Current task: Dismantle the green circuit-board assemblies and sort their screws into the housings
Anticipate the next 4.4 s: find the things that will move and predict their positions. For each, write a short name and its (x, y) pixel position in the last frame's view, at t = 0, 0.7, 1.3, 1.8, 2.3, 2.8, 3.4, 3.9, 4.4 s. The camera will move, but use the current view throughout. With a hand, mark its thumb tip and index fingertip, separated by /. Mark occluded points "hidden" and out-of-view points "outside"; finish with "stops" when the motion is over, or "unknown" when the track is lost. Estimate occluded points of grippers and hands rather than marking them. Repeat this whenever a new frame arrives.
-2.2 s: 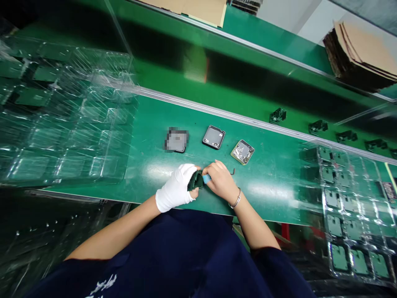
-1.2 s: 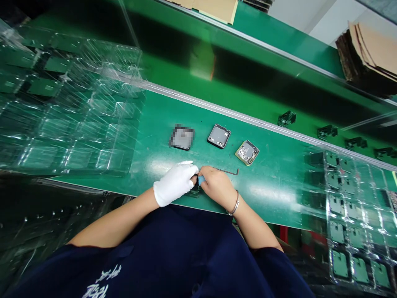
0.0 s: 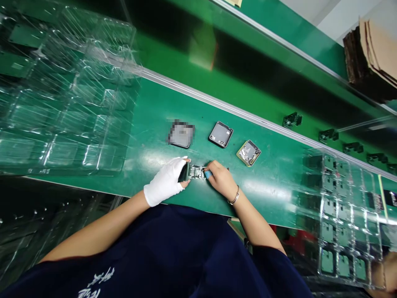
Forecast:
green circuit-board assembly: (194, 172) (195, 172) (195, 171) (194, 171) (201, 172) (203, 182) (207, 185) (204, 182) (204, 182)
left hand: (189, 178)/(191, 161) (189, 178)/(191, 162) (188, 178)/(190, 161) (189, 178)/(191, 161) (195, 181)/(196, 158) (199, 190)/(203, 166) (208, 175)/(201, 181) (205, 174)/(210, 171) (205, 175)/(209, 172)
right hand: (210, 173)/(204, 172) (211, 178)/(204, 178) (210, 176)/(205, 176) (212, 171)/(206, 168) (199, 186)/(195, 183) (254, 153)/(249, 149) (213, 181)/(208, 180) (211, 177)/(209, 177) (210, 179)/(208, 179)

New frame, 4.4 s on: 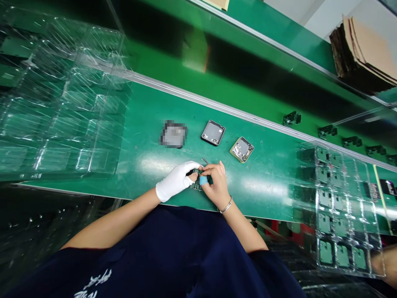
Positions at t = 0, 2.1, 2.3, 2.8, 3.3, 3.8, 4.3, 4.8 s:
green circuit-board assembly: (197, 180) hidden (261, 105) (268, 107) stops
green circuit-board assembly: (7, 76) (7, 76) (1, 72) (20, 71) (186, 175) (189, 175) (188, 177) (191, 175)
left hand: (198, 173)/(203, 170) outside outside/(9, 71) outside unknown

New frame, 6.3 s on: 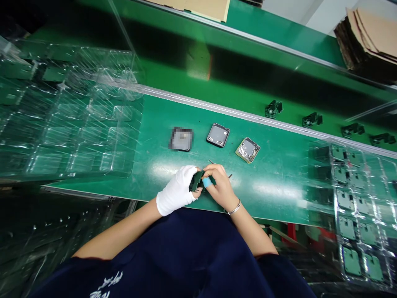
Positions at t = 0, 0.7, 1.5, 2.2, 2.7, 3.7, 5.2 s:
left hand: (199, 186)/(201, 172) (198, 175)/(203, 171) (196, 173)/(198, 173) (201, 173)/(202, 165) (196, 169)/(197, 160) (190, 172)/(192, 161) (196, 175)/(195, 179)
right hand: (206, 178)/(203, 179) (205, 178)/(203, 179) (209, 178)/(198, 171) (226, 133)/(226, 135) (225, 132)/(225, 133) (223, 137)/(220, 137) (206, 180)/(198, 178)

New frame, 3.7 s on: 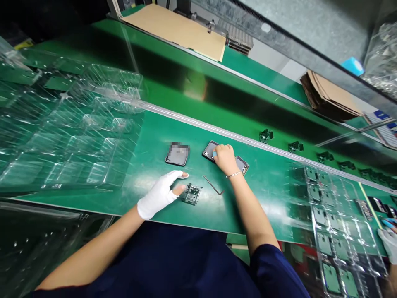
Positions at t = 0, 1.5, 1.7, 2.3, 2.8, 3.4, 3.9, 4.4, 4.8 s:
green circuit-board assembly: (192, 195) (190, 201) (189, 202) (194, 192) (187, 187) (188, 187) (190, 189) (193, 190) (195, 190)
left hand: (186, 186)/(188, 175) (190, 190)/(190, 193) (189, 190)/(188, 195) (193, 196)/(191, 173) (183, 195)/(185, 177) (183, 196)/(185, 178) (188, 198)/(187, 181) (191, 196)/(193, 177) (192, 197)/(192, 176)
right hand: (217, 154)/(214, 154) (200, 195)/(192, 193) (200, 196)/(191, 193) (210, 184)/(205, 181) (205, 186)/(199, 186) (204, 191)/(197, 191) (203, 184)/(201, 184) (218, 180)/(214, 178) (243, 168)/(239, 166)

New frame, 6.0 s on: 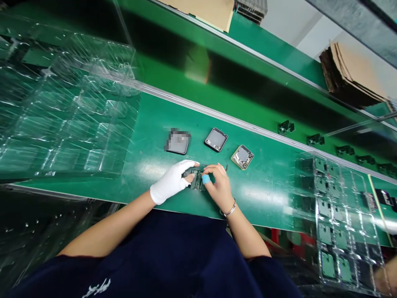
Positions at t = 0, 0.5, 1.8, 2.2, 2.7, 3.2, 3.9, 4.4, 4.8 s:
green circuit-board assembly: (196, 179) (195, 180) (197, 180) (199, 181) (199, 182) (259, 116) (265, 115) stops
green circuit-board assembly: (38, 56) (38, 56) (38, 56) hidden hidden hidden (38, 49) (106, 103) (153, 141)
left hand: (196, 173)/(199, 166) (196, 174)/(201, 171) (198, 173)/(202, 171) (199, 174)/(201, 168) (182, 159)/(182, 155) unknown
right hand: (206, 176)/(202, 175) (205, 179)/(201, 178) (203, 179)/(201, 180) (203, 176)/(204, 173) (197, 189)/(205, 167) (266, 106)/(259, 117) (248, 125)/(249, 121) (245, 126)/(245, 122) (228, 163)/(228, 148)

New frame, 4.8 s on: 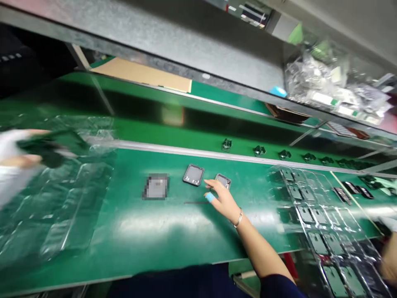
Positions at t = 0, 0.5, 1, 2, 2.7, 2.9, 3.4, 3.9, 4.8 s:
green circuit-board assembly: (129, 195) (187, 223) (186, 222) (179, 220) (179, 220) (177, 220) (178, 220) (183, 215) (178, 226)
right hand: (205, 196)/(202, 182) (184, 234)/(183, 207) (194, 227)/(192, 206) (184, 229)/(182, 207) (190, 218)/(185, 203) (181, 223)/(174, 212) (181, 231)/(175, 233) (195, 215)/(193, 218) (190, 220)/(187, 223)

